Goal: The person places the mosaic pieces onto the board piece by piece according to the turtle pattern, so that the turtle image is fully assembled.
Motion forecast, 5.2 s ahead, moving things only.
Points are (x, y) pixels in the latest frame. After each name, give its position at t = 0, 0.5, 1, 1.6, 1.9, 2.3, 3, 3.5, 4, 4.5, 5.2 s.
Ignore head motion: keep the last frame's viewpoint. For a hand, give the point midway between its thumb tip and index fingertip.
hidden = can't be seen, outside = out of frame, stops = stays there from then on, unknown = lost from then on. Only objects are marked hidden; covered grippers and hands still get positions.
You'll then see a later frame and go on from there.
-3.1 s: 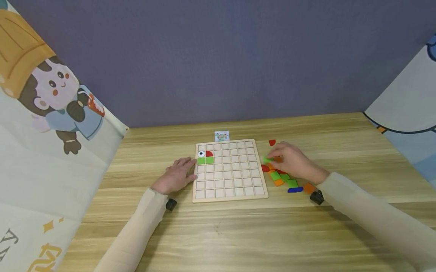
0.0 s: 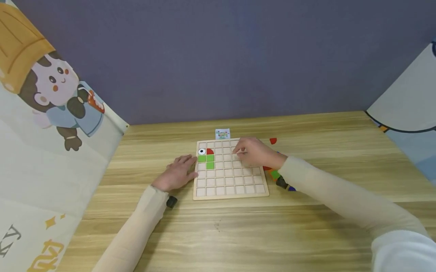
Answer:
red quarter-circle tile: (273, 141) (273, 141) (274, 141) (274, 142) (272, 143) (272, 144) (266, 143) (254, 149) (244, 156) (234, 161) (214, 176)
right hand: (237, 156) (264, 145) (279, 146) (278, 146) (277, 145) (275, 147) (270, 146) (258, 152) (248, 159) (237, 165) (216, 180)

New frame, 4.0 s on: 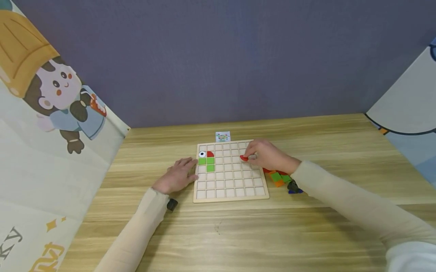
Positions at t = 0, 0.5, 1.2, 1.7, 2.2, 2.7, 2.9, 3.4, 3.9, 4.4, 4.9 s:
red quarter-circle tile: (244, 158) (234, 163) (214, 178) (210, 176) (210, 176) (212, 173) stops
right hand: (248, 161) (237, 167) (217, 182) (212, 180) (211, 179) (213, 177) (213, 177) (213, 177) (213, 177) (214, 174) (220, 171)

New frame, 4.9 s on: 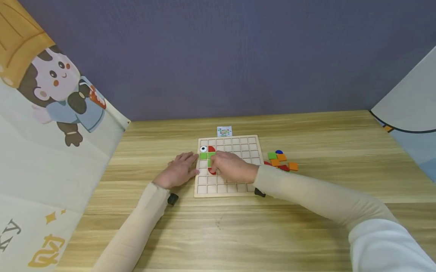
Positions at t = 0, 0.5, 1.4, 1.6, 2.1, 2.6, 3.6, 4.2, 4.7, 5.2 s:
red quarter-circle tile: (267, 162) (267, 162) (267, 162) (267, 162) (267, 162) (269, 163) (270, 159) (262, 156) (243, 153) (225, 153)
right hand: (218, 172) (219, 171) (253, 152) (260, 153) (276, 159) (274, 170) (271, 164) (263, 160) (245, 156) (227, 156)

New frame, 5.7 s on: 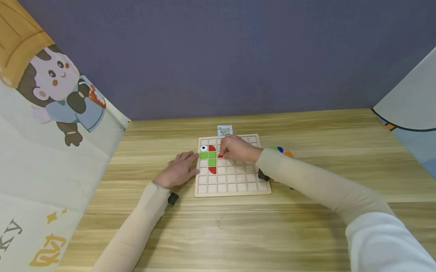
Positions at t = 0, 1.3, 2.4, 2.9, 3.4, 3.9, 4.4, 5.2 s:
orange square tile: (288, 154) hidden (287, 161) (288, 161) (288, 159) (267, 163) (242, 170) (219, 166)
right hand: (223, 158) (242, 151) (293, 163) (293, 164) (292, 163) (272, 167) (245, 172) (222, 169)

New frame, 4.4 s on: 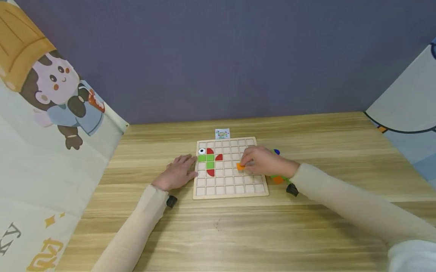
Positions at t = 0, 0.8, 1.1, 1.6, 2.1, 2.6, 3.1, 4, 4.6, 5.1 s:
orange square tile: (240, 167) (218, 164) stops
orange square tile: (278, 160) (278, 160) (278, 160) (278, 160) (278, 160) (278, 161) (277, 162) (281, 159) (271, 160) (252, 160)
right hand: (244, 169) (221, 167) (221, 166) (221, 167) (234, 173) (258, 166) (281, 165) (285, 162) (275, 165) (255, 166)

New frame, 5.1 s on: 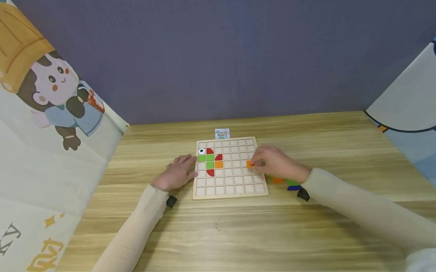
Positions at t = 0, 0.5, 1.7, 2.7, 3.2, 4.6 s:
orange square tile: (250, 164) (227, 172) (216, 174) stops
right hand: (253, 170) (231, 175) (220, 179) (234, 170) (261, 160) (274, 159)

